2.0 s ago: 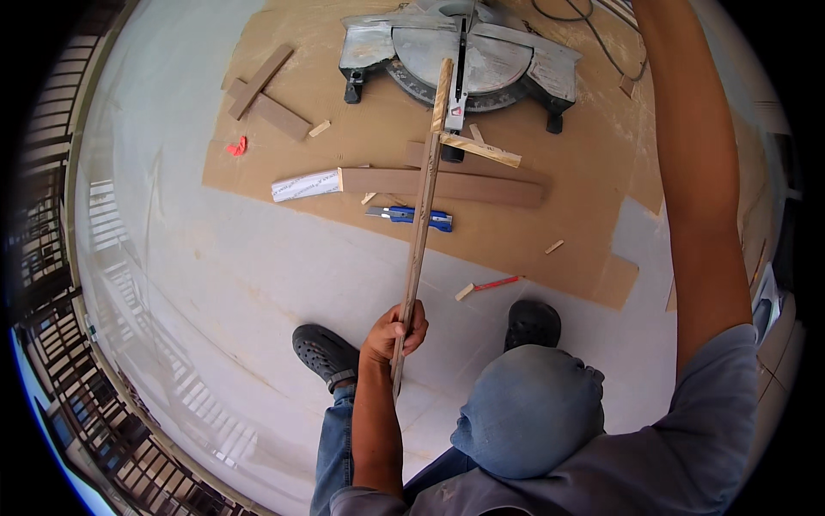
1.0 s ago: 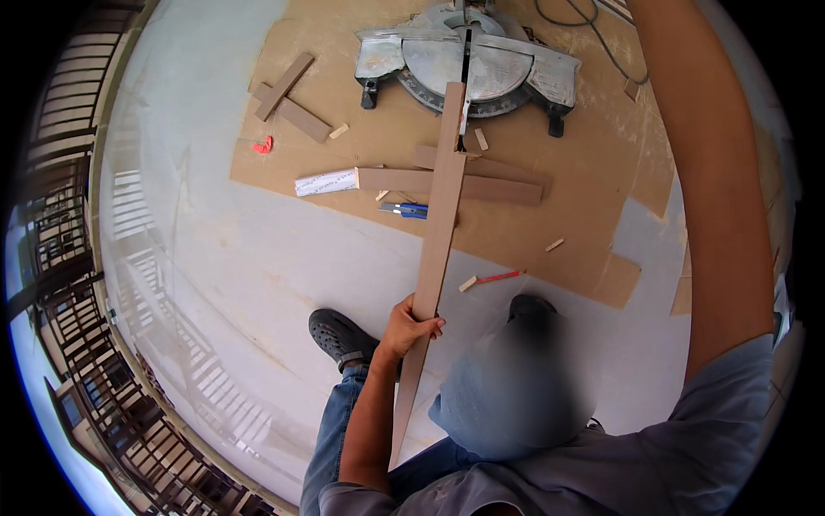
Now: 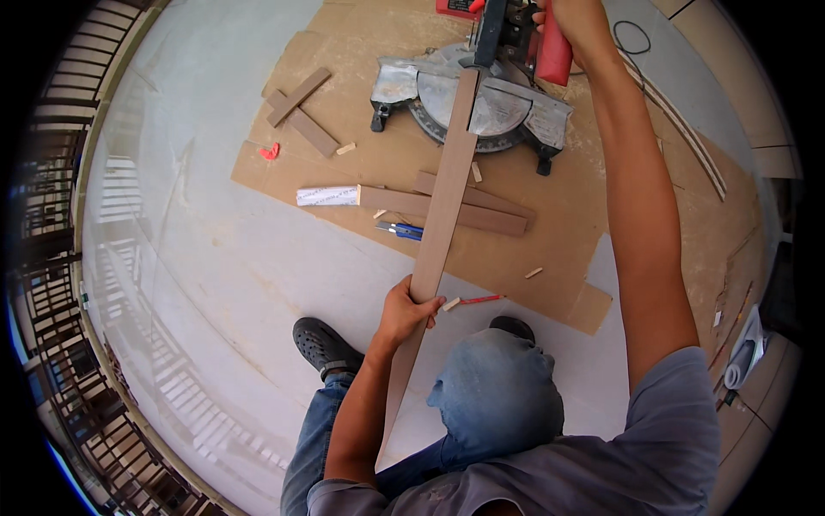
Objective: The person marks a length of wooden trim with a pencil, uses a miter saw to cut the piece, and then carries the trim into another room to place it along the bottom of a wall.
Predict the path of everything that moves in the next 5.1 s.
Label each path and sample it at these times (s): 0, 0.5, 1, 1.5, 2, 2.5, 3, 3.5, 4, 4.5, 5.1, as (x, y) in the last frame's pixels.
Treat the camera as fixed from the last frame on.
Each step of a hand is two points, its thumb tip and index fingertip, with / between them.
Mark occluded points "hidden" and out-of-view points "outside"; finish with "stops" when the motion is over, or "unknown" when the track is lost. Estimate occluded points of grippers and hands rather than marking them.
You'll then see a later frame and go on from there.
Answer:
long brown wooden trim: (429, 264) (434, 255) (438, 248) stops
left hand: (443, 299)/(433, 293) (448, 289)/(437, 281) (451, 281)/(440, 276) (452, 280)/(440, 274) (450, 278)/(438, 273) (455, 276)/(441, 269) stops
right hand: outside outside outside outside (549, 3)/outside outside (546, 1)/outside (551, 2)/outside outside (552, 1)/outside outside

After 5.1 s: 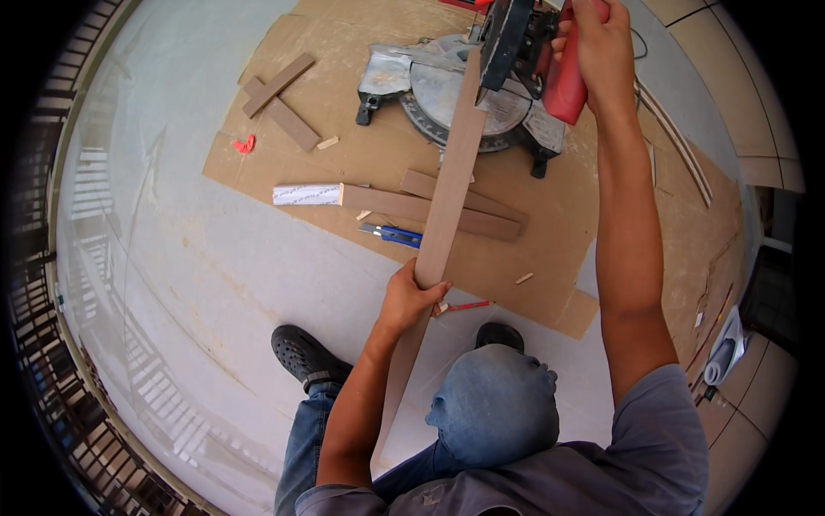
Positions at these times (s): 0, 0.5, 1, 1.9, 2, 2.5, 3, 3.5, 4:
long brown wooden trim: (433, 254) (383, 261) (376, 268) (428, 312) (434, 314) (476, 321) (461, 325) (464, 327) (542, 320)
red and silver miter saw: (473, 75) (475, 77) (471, 82) (482, 111) stops
small pale wood offcut strip: hidden (425, 137) (442, 169) (470, 225) (483, 221) (549, 221) stops
left hand: (448, 283)/(438, 275) (376, 312)/(396, 308) (377, 306)/(392, 302) (417, 387)/(422, 379) (423, 390)/(424, 380) (442, 410)/(449, 384) (446, 393)/(443, 373) (451, 373)/(439, 362) (484, 394)/(489, 375)
right hand: outside outside outside (476, 243)/(481, 222) (489, 239)/(495, 224) (535, 254)/(517, 266) (548, 242)/(540, 253) (486, 313)/(480, 296) (616, 221)/(607, 229)

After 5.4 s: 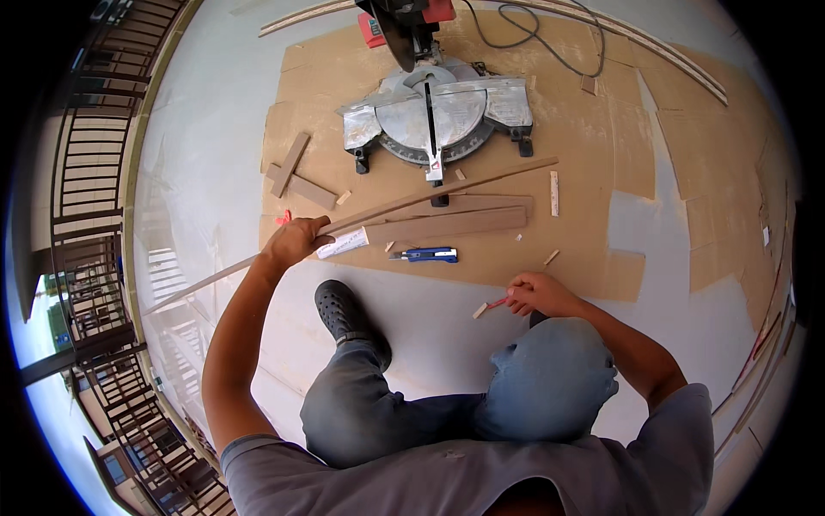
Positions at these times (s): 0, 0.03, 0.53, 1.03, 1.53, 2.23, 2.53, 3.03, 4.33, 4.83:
long brown wooden trim: (333, 227) (326, 218) (319, 144) (322, 133) (315, 123) (325, 121) stops
red and silver miter saw: (429, 97) (429, 97) (429, 97) (429, 97) (430, 97) (436, 104) (437, 95) (451, 96) (406, 84) (375, 87)
red pencil: (501, 301) (502, 299) (481, 296) (485, 284) stops
left hand: (333, 238)/(326, 229) (326, 229)/(317, 223) (320, 149)/(306, 147) (323, 140)/(313, 135) (321, 123)/(325, 107) (355, 117)/(382, 101) (356, 116)/(384, 100) (359, 117)/(385, 99) (373, 115)/(394, 99) (373, 113)/(397, 98)
right hand: (511, 289)/(510, 295) (514, 290)/(515, 296) (498, 282)/(510, 282) (462, 221)/(468, 235) (447, 178)/(445, 191) (444, 173)/(444, 194) (426, 176)/(425, 200) (391, 156)/(385, 170) outside (390, 4)/outside

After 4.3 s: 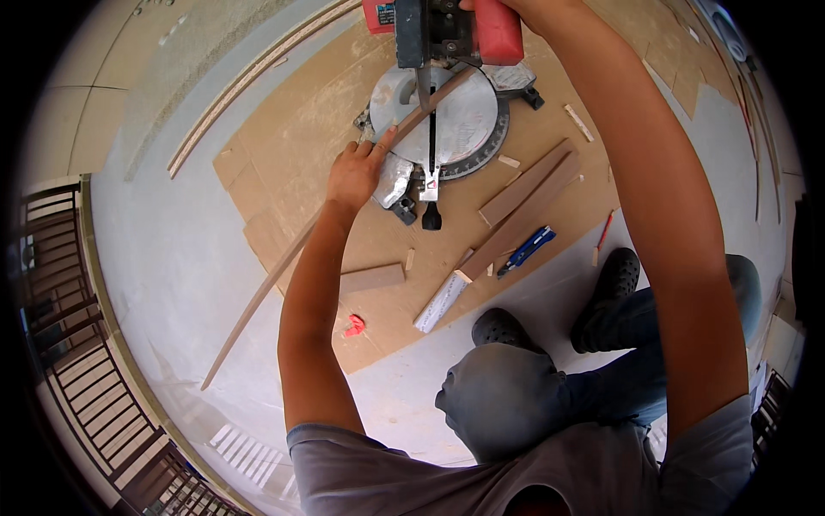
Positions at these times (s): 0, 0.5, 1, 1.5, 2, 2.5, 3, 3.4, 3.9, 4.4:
red and silver miter saw: (438, 93) (433, 106) (433, 111) (435, 112) (435, 113) (430, 112) (437, 109) (436, 107) (441, 101) (443, 124)
right hand: outside outside outside outside (483, 13)/outside (475, 48)/(497, 5) (463, 114)/(492, 64) (458, 150)/(487, 110) outside (531, 58)/(526, 52)

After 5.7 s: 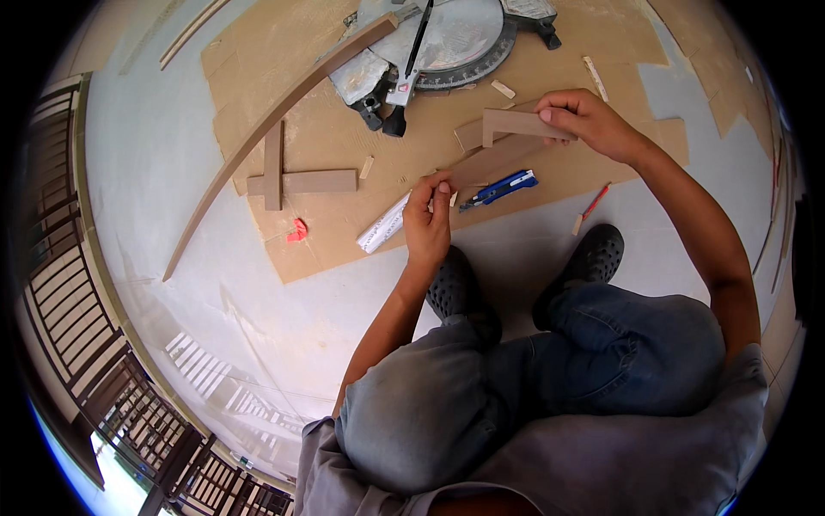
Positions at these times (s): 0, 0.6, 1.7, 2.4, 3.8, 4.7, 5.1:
short L-shaped notched trim piece: (522, 124) (525, 224) (569, 167) hidden (515, 171) (513, 185) (516, 188)
medium-length brown trim board: (496, 157) (496, 157) (509, 159) (473, 223) (447, 218) (439, 229) (432, 228)
left hand: (444, 183)/(449, 177) (515, 231)/(510, 238) (432, 209)/(420, 203) (487, 237)/(474, 198) (444, 240)/(444, 189) (512, 226)/(493, 158) (508, 231)/(490, 160)
right hand: (541, 113)/(538, 128) (536, 238)/(532, 222) (587, 130)/(592, 120) (542, 170)/(549, 174) (529, 181)/(494, 156) (522, 199)/(494, 175) (519, 201)/(497, 175)

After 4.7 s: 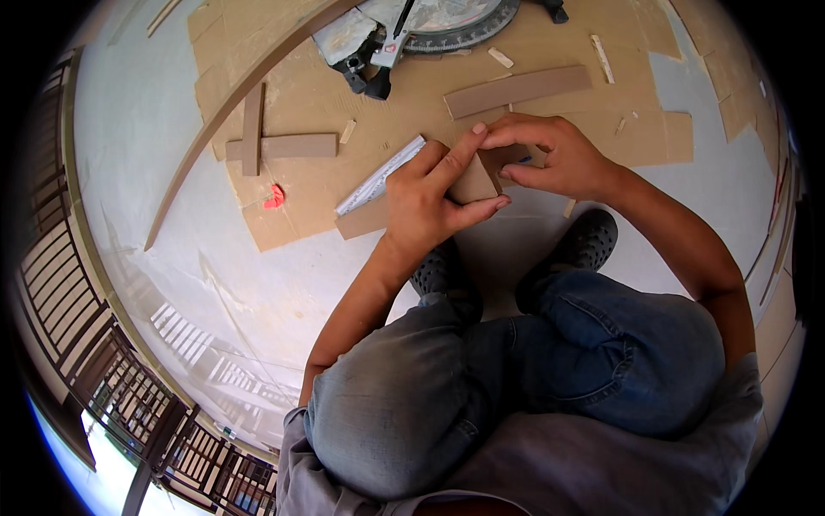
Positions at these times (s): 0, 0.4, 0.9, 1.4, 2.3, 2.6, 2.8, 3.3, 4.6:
long brown wooden trim: (229, 103) (229, 103) (229, 103) (229, 103) (229, 103) (175, 156) (184, 151) (259, 250) (416, 239)
red pencil: hidden hidden hidden (575, 171) (588, 182) (587, 180) (592, 186) (625, 182) (636, 152)
short L-shaped notched trim piece: (504, 157) (507, 161) (551, 179) (567, 175) (597, 166) (598, 164) (604, 170) (633, 174) (634, 148)
medium-length brown trim board: (412, 200) (405, 200) (383, 240) (381, 220) (480, 186) (483, 186) (489, 189) (525, 181) (562, 155)
left hand: (499, 202)/(482, 125) (494, 207)/(479, 127) (473, 217)/(453, 174) (486, 217)/(480, 174) (287, 126)/(281, 120) (231, 115)/(216, 98) (244, 109)/(235, 104) (339, 210)/(321, 203) (350, 297)/(327, 280)
right hand: (513, 174)/(483, 144) (509, 175)/(485, 145) (559, 192)/(550, 172) (586, 180)/(583, 170) (576, 173)/(572, 162) (572, 172)/(571, 155) (581, 179)/(579, 160) (619, 169)/(617, 159) (621, 133)/(626, 137)

